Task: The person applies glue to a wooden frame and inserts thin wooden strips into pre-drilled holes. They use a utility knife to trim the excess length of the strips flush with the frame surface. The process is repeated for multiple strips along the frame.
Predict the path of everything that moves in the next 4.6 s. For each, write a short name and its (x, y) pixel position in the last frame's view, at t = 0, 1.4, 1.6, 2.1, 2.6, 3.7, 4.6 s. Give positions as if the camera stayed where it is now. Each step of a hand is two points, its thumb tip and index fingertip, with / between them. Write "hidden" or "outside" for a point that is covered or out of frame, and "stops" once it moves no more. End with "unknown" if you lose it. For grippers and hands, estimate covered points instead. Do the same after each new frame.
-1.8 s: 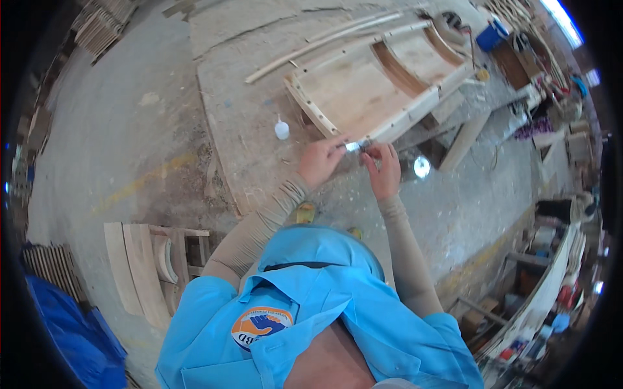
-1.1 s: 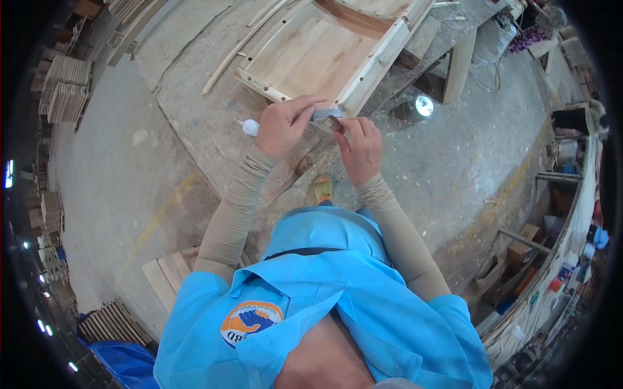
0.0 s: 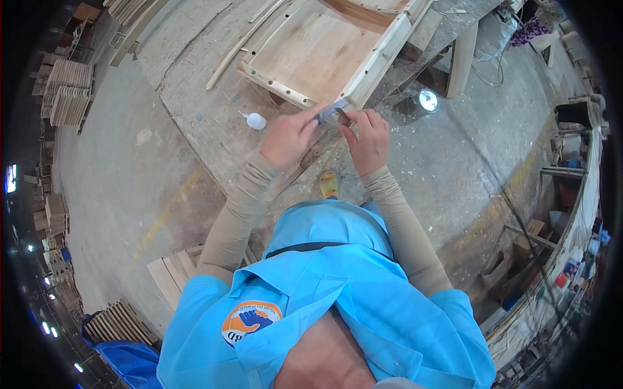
utility knife with dark handle: (327, 112) (337, 110) (341, 107) (345, 106) (345, 107) (277, 62) (293, 130)
small thin brown wooden strip: (343, 117) (348, 109) (349, 108) hidden hidden hidden (352, 104)
left hand: (313, 123)/(325, 103) (335, 140)/(336, 112) (333, 130)/(338, 103) (347, 139)/(340, 106) (349, 133)/(336, 105) (292, 88)/(284, 67) (294, 145)/(289, 125)
right hand: (344, 129)/(349, 116) (349, 109)/(352, 106) (350, 106)/(353, 102) (353, 100)/(357, 98) (352, 97)/(355, 94) (355, 91)/(362, 86) (352, 107)/(351, 80)

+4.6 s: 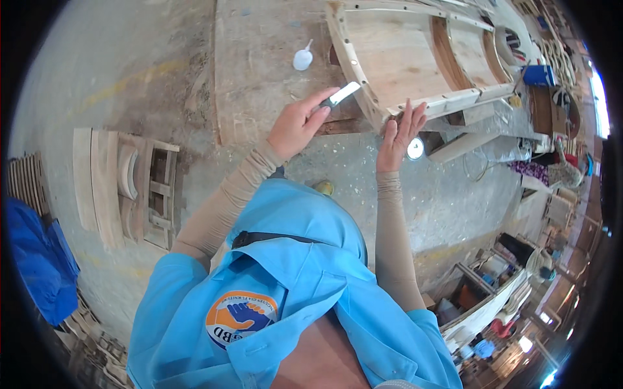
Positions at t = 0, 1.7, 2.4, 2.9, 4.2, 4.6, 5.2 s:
utility knife with dark handle: (337, 97) (348, 87) (345, 95) (363, 89) (335, 73) (325, 98) (354, 120)
small thin brown wooden strip: (393, 118) (387, 120) (380, 122) (381, 122) (314, 111) (312, 129) hidden
left hand: (327, 111)/(336, 90) (333, 98)/(346, 81) (329, 105)/(343, 87) (343, 98)/(358, 82) (316, 92)/(324, 65) (311, 114)/(319, 87) (346, 138)/(347, 111)
right hand: (392, 120)/(409, 100) (382, 130)/(398, 114) (375, 130)/(388, 120) (373, 135)/(390, 124) (321, 108)/(324, 102) (319, 126)/(321, 126) (425, 134)/(448, 120)

